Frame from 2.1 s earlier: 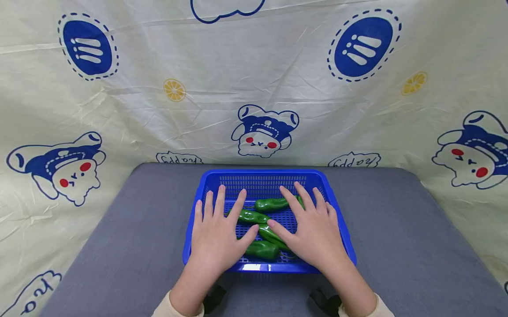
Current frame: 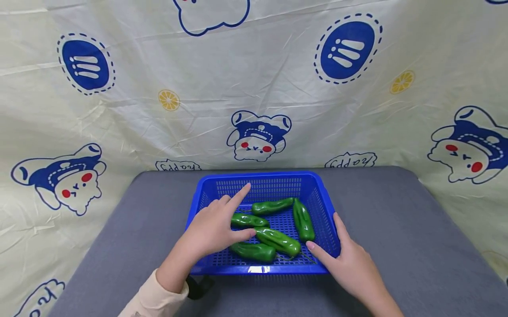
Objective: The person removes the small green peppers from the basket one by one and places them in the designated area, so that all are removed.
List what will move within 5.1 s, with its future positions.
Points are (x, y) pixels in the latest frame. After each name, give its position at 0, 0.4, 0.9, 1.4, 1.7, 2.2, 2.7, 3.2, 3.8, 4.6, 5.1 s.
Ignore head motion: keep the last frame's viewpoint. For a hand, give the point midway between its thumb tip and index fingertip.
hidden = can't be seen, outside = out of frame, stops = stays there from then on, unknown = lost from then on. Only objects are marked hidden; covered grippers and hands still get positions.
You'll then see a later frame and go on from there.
green pepper: (248, 221) (248, 221) (248, 221) (248, 221) (248, 221) (248, 221) (251, 223) (252, 221) (249, 219) (237, 202) (195, 195)
left hand: (263, 206) (267, 191) (276, 207) (275, 217) (267, 227) (265, 233) (260, 229) (256, 231) (255, 229) (255, 215) (222, 201)

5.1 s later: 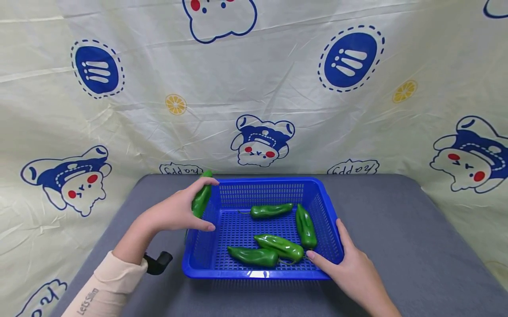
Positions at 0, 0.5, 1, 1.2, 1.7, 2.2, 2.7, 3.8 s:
green pepper: (202, 196) (150, 203) (156, 223) (160, 229) (163, 237) (155, 243) stops
left hand: (226, 204) (177, 204) (180, 223) (183, 229) (187, 236) (190, 209) (247, 183) (286, 214)

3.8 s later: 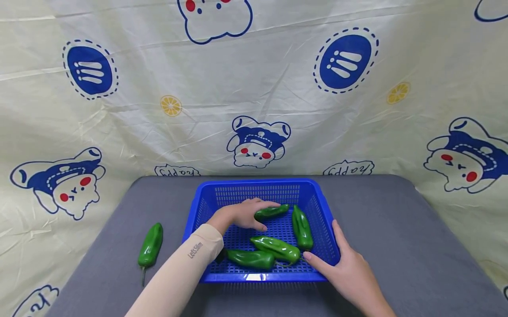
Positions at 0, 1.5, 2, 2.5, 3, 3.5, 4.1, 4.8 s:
green pepper: (271, 212) (274, 220) (270, 212) (262, 198) (225, 190) (164, 198) (170, 234) (175, 238)
left hand: (282, 216) (286, 224) (284, 218) (278, 204) (247, 193) (191, 196) (190, 233) (196, 246)

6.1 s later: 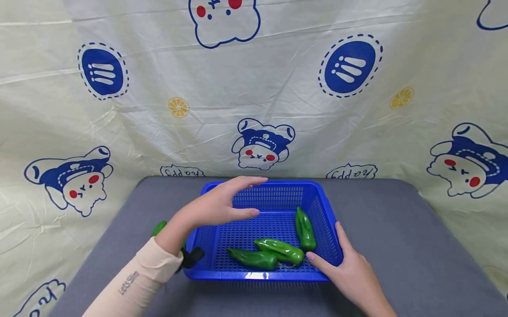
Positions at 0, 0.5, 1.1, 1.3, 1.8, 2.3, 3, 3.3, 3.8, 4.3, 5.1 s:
green pepper: (305, 230) (305, 230) (305, 230) (306, 229) (306, 228) (307, 227) (304, 224) (302, 223) (289, 206) (262, 198) (170, 214)
left hand: (271, 198) (307, 221) (314, 229) (317, 231) (319, 228) (320, 227) (318, 227) (317, 225) (306, 209) (283, 201) (193, 209)

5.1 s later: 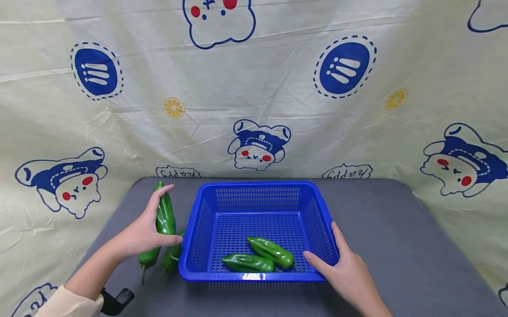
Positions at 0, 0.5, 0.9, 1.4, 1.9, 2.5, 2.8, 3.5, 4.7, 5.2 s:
green pepper: (165, 216) (172, 243) hidden hidden hidden hidden hidden hidden hidden hidden
green pepper: (250, 262) (250, 262) (250, 262) (250, 262) (250, 262) (250, 262) (250, 262) (255, 264) (248, 257) (237, 231)
light green pepper: (271, 252) (271, 252) (271, 252) (271, 252) (271, 252) (271, 252) (271, 252) (271, 252) (271, 239) (272, 229)
left hand: (189, 210) (195, 237) (206, 264) (197, 247) (228, 221) (257, 252) (263, 260) (264, 264) (264, 258) (253, 237)

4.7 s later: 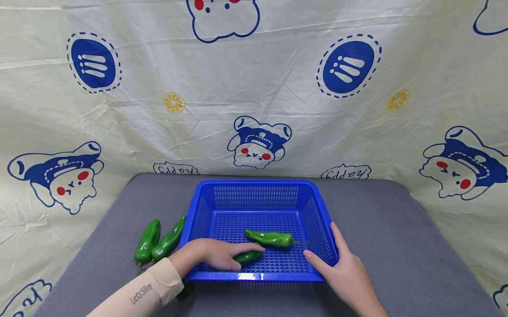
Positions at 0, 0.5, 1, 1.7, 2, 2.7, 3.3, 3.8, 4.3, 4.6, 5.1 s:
green pepper: (247, 256) (236, 230) (203, 216) (153, 236) (168, 255) (169, 274) (167, 289) hidden hidden hidden hidden
light green pepper: (271, 239) (272, 229) stops
left hand: (262, 257) (252, 236) (221, 222) (182, 237) (193, 254) (190, 251) (258, 232) (283, 248) (290, 261) (289, 266) (290, 268)

